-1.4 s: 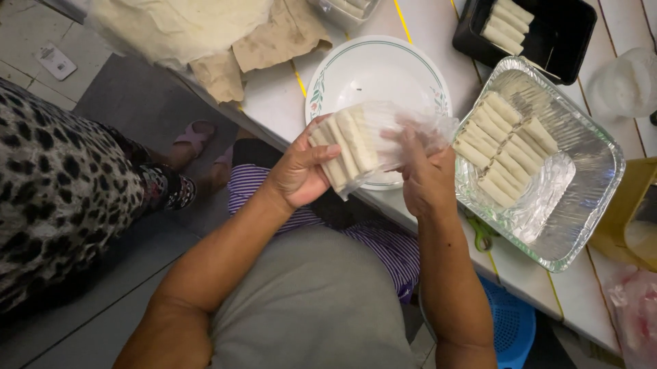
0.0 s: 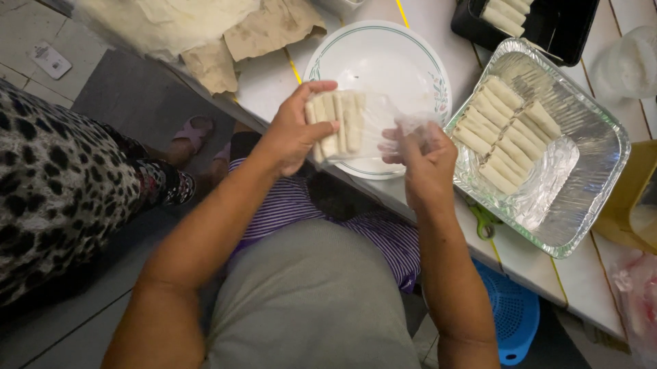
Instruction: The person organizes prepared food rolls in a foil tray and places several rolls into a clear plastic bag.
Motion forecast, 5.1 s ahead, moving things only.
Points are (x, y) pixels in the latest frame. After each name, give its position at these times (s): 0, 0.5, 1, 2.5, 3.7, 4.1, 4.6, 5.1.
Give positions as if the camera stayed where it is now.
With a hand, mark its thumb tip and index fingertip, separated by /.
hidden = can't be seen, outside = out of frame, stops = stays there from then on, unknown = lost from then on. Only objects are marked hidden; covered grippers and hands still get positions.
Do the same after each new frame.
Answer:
clear plastic bag of food rolls: (354, 126) (362, 120) (361, 121) (361, 121) (361, 121) (361, 121) (368, 120) (355, 114)
left hand: (339, 130)/(333, 85) (337, 116)/(356, 82) (324, 95)/(337, 59) (331, 108)/(327, 77) (322, 106)/(335, 71) (318, 142)/(331, 111) (322, 155)/(331, 118) (339, 157)/(339, 112)
right hand: (400, 124)/(405, 129) (397, 148)/(419, 131) (404, 159)/(417, 158) (385, 170)/(406, 154) (406, 184)/(408, 185) (392, 181)/(407, 164) (397, 161)/(399, 160) (392, 75)/(395, 77)

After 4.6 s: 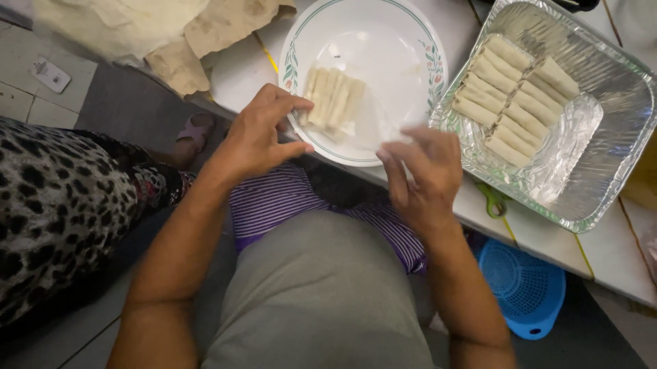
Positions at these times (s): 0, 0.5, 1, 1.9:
clear plastic bag of food rolls: (347, 107) (327, 104) (356, 106) (340, 135)
left hand: (306, 149)/(311, 108) (323, 149)/(316, 101) (327, 137)/(337, 97) (329, 145)/(323, 102)
right hand: (383, 149)/(386, 147) (356, 56)/(359, 58) outside/(456, 19) (412, 130)/(410, 140)

